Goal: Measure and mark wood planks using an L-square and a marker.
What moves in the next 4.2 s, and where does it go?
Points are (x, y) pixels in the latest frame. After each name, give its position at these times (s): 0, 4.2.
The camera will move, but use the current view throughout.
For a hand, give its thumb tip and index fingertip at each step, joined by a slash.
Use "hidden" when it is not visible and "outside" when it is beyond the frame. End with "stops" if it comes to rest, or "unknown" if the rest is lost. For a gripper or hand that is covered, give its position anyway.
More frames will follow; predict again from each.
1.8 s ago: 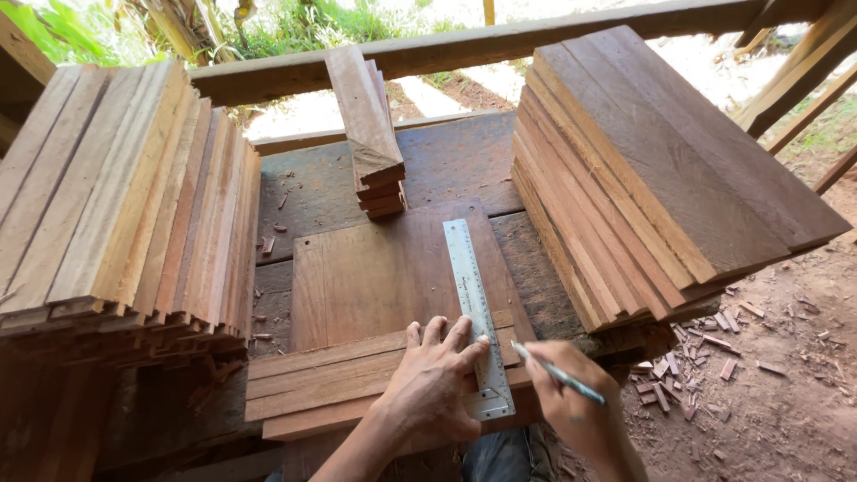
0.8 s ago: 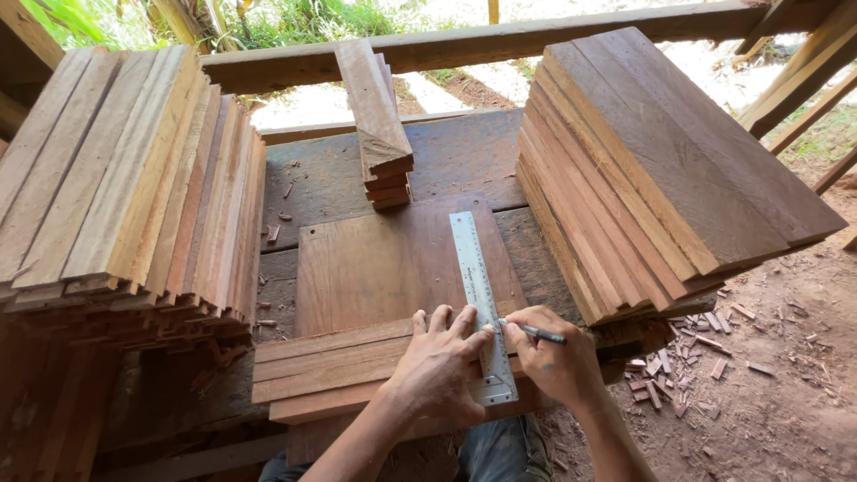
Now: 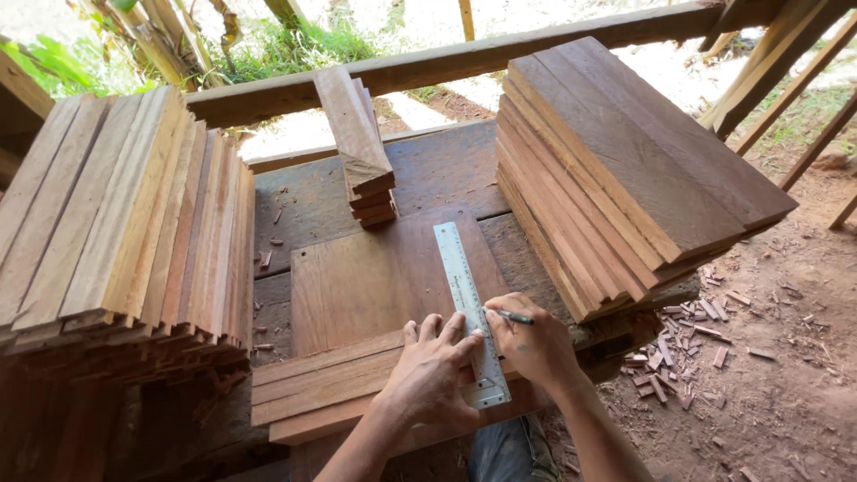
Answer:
metal L-square: (469, 316) (361, 330)
grey marker with black cap: (512, 316) (455, 357)
left hand: (477, 416)/(478, 335) (386, 458)/(393, 457)
right hand: (497, 316)/(493, 306) (458, 380)/(452, 349)

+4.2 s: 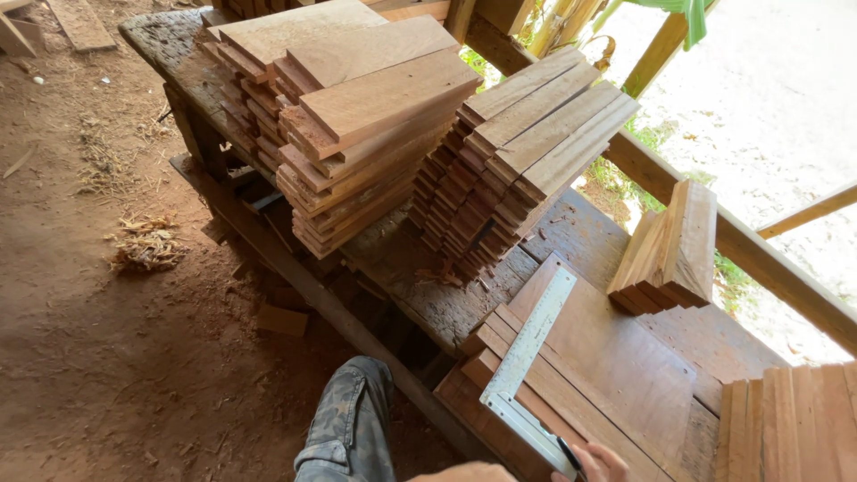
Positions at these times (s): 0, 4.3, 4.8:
grey marker with black cap: (568, 455) hidden (547, 330)
left hand: (541, 479)/outside (551, 442)/(578, 413) (561, 432)/(583, 417)

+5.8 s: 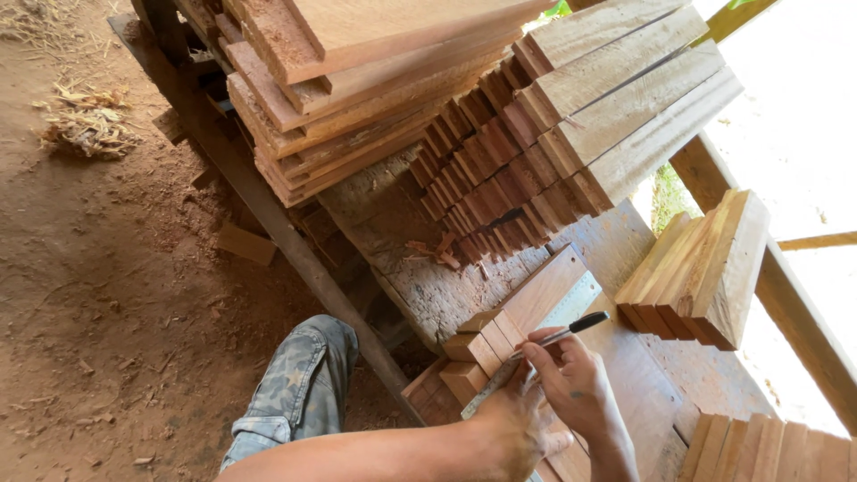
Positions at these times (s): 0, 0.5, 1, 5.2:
left hand: (535, 458)/(565, 435) (541, 454)/(564, 438) (541, 451)/(566, 432) outside/(583, 436)

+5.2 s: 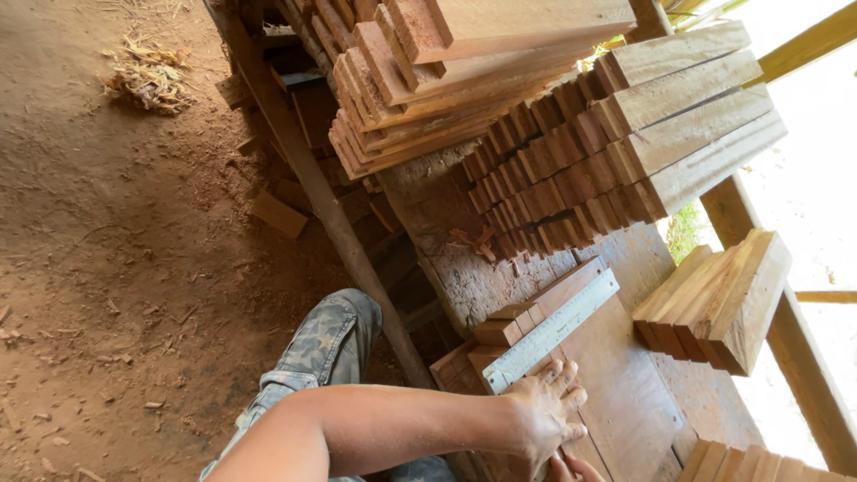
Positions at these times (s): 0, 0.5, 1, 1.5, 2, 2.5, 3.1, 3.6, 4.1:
grey marker with black cap: hidden hidden (662, 434) (574, 332) (573, 331) (589, 307) (596, 295) (604, 299) (542, 343)
left hand: (528, 471)/(583, 429) (534, 472)/(582, 428) (558, 455)/(582, 432) (556, 445)/(568, 436) (556, 443)/(564, 438) (555, 436)/(582, 427) (558, 438)/(581, 429) (558, 429)/(582, 430) (547, 451)/(544, 431)

